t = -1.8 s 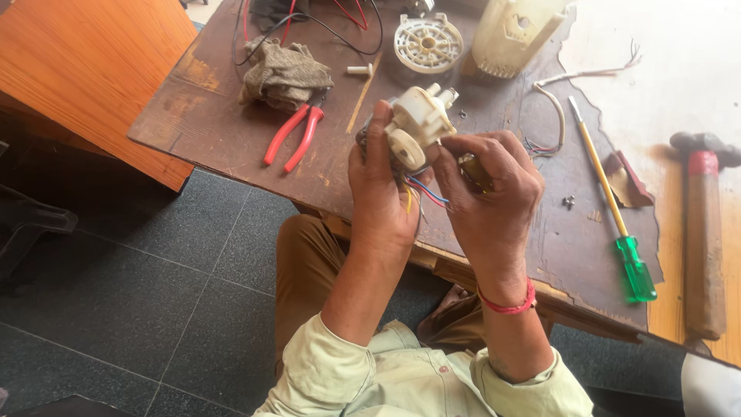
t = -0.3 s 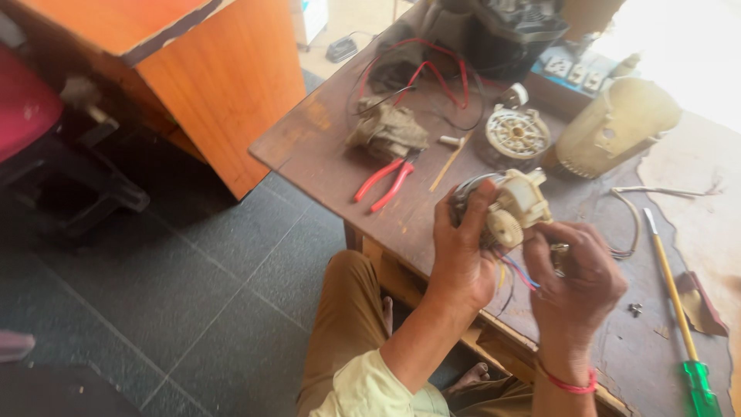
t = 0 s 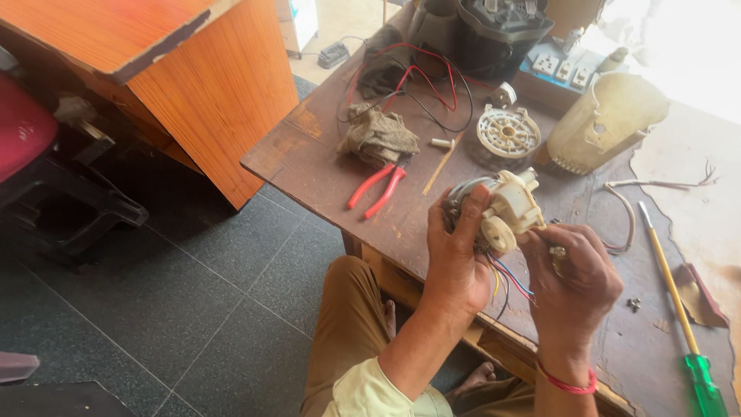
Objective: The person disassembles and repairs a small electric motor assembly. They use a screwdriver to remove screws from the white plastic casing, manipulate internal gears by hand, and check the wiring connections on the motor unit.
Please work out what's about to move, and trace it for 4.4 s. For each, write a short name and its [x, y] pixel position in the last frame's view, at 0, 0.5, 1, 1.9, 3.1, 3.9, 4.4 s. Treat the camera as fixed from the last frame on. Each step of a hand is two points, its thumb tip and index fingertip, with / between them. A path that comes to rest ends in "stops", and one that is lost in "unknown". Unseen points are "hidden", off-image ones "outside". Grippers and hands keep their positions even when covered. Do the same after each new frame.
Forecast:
electric motor with white plastic gearbox: [505, 212] [504, 210] [477, 195] [482, 198] [503, 213] [507, 216] [509, 215]
small yellow-handled screwdriver: [558, 258] [563, 254] [610, 274] [673, 301] [574, 273] [558, 283] [559, 283]
small dark screw: [630, 302] [630, 302] [630, 295] [631, 286] [548, 230] [537, 234] hidden
left hand: [474, 195]/[463, 184] [474, 193]/[468, 187] [446, 172]/[470, 171] [455, 178]/[472, 172] [464, 193]/[490, 192] [475, 196]/[489, 193] [476, 200]/[484, 196]
right hand: [524, 234]/[534, 231] [532, 231]/[537, 224] [560, 229]/[562, 227] [640, 286]/[635, 282] [540, 242]/[548, 233] [536, 252]/[540, 235] [533, 245]/[539, 235]

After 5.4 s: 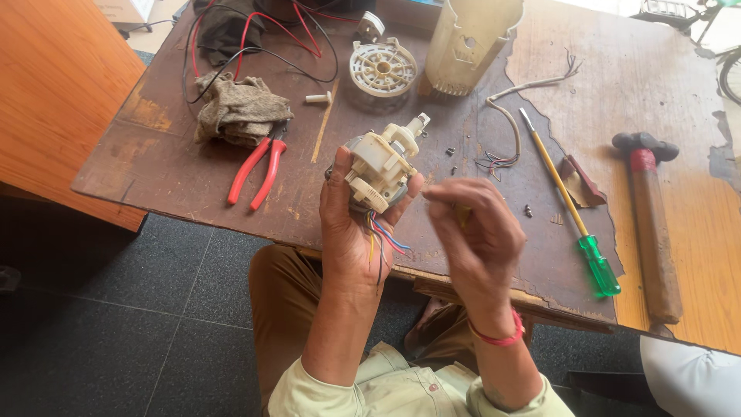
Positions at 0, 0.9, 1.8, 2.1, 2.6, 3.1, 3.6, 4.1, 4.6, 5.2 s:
electric motor with white plastic gearbox: [377, 168] [389, 175] [385, 174] [384, 165] [380, 164] [365, 155] [376, 158] stops
small yellow-handled screwdriver: [465, 217] [451, 217] [448, 205] [446, 200] [453, 204] [479, 211] [473, 213] [468, 210] [466, 208] [459, 190]
left hand: [335, 155]/[366, 147] [343, 159]/[363, 150] [340, 160]/[362, 159] [339, 160]/[372, 151] [327, 156]/[366, 145] [311, 153]/[353, 136] [321, 157]/[363, 138] stops
right hand: [436, 207]/[436, 192] [418, 191]/[424, 192] [415, 188]/[418, 186] [408, 187]/[415, 185] [446, 194]/[442, 168] [469, 210]/[476, 172] [466, 202]/[509, 199] [456, 200]/[509, 199] [454, 200]/[507, 197] [424, 195]/[503, 161]

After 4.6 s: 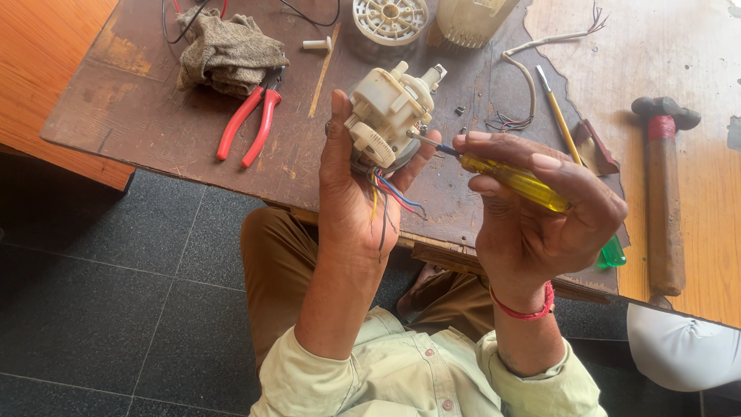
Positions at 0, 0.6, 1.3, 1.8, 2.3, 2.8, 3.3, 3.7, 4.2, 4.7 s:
small yellow-handled screwdriver: [496, 171] [492, 148] [479, 105] [476, 102] [474, 100] [486, 130] [476, 124] [476, 120] [469, 124] [475, 107]
right hand: [480, 162]/[549, 158] [447, 155]/[553, 113] [435, 112]/[548, 11] [446, 124]/[522, 55] [426, 128]/[524, 58] [444, 139]/[560, 90] [446, 137]/[530, 85] [442, 132]/[531, 84] [435, 132]/[503, 79] [453, 115]/[516, 53]

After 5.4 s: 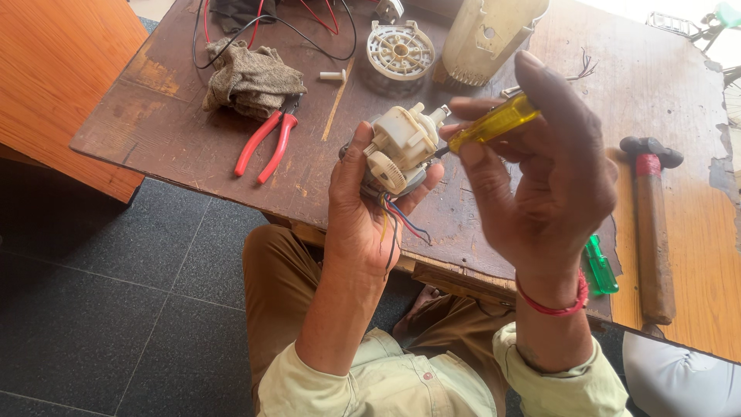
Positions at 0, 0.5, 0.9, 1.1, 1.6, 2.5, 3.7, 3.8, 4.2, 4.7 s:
small yellow-handled screwdriver: [486, 126] [482, 136] [493, 142] [477, 146] [468, 140] [481, 143] [467, 147] [470, 144] [468, 141] [459, 147]
right hand: [465, 143]/[527, 83] [469, 145]/[516, 88] [463, 144]/[541, 78] [455, 150]/[508, 82] [451, 144]/[483, 88] [445, 163]/[492, 65] [420, 164]/[454, 66] [433, 174]/[474, 64] [424, 160]/[467, 62] [446, 156]/[468, 78]

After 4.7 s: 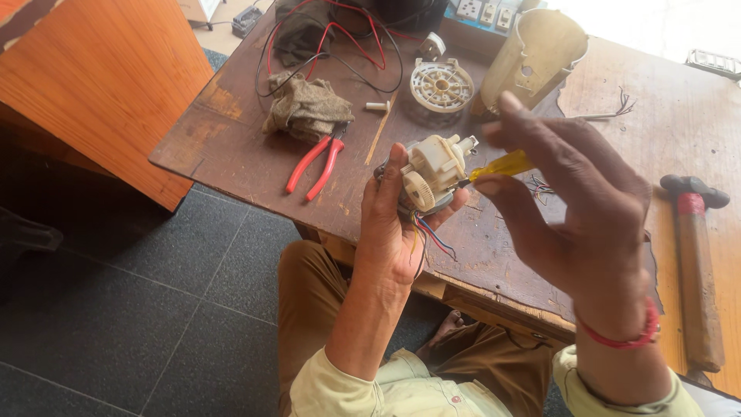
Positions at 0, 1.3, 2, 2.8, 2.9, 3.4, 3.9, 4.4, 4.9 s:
electric motor with white plastic gearbox: [432, 171] [432, 173] [433, 170] [424, 173] [423, 171] [415, 170] [418, 167] [412, 163] [391, 160]
small yellow-handled screwdriver: [498, 168] [495, 173] [504, 189] [487, 188] [488, 184] [491, 173] [501, 184] [513, 186] [624, 225]
left hand: [392, 152]/[421, 153] [393, 151]/[425, 151] [391, 153]/[418, 149] [384, 153]/[416, 148] [383, 153]/[416, 148] [379, 153]/[404, 148] [378, 154]/[400, 147] [377, 152]/[381, 140] [347, 143]/[388, 131]
right hand: [485, 177]/[510, 110] [467, 177]/[493, 121] [505, 179]/[500, 163] [501, 188]/[478, 153] [501, 186]/[490, 160] [475, 176]/[492, 141] [490, 182]/[503, 166] [491, 176]/[520, 162] [610, 227]/[611, 213]

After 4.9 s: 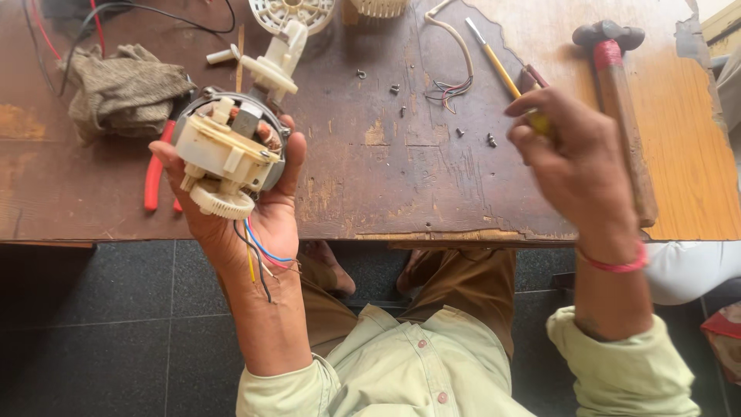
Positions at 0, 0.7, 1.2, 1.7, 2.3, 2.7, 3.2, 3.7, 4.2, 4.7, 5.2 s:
electric motor with white plastic gearbox: [232, 145] [243, 149] [283, 143] [302, 158] [308, 159] [302, 164] [300, 156] [296, 145] [300, 152] [285, 144] [290, 141]
small yellow-handled screwdriver: [538, 123] [522, 136] [423, 181] [394, 234] [383, 220] [375, 225] [361, 235] [357, 221] [367, 213] [385, 199] [356, 206]
small dark screw: [490, 138] [425, 168] [374, 191] [330, 199] hidden hidden hidden hidden hidden hidden hidden
left hand: [144, 150]/[217, 106] [159, 156]/[225, 115] [211, 150]/[265, 120] [230, 169]/[296, 130] [235, 172]/[298, 122] [235, 187]/[271, 114] [233, 171]/[289, 118] [226, 163]/[286, 122] [236, 163]/[274, 120] [220, 160]/[279, 124] [233, 152]/[254, 128]
right hand: [524, 129]/[522, 113] [509, 139]/[507, 125] [391, 189]/[388, 185] [351, 198]/[351, 186] [350, 198]/[354, 184] [354, 209]/[349, 190] [340, 230]/[336, 194] [336, 206]/[325, 185] [336, 196]/[335, 188] [332, 211]/[314, 173] [331, 197]/[323, 185]

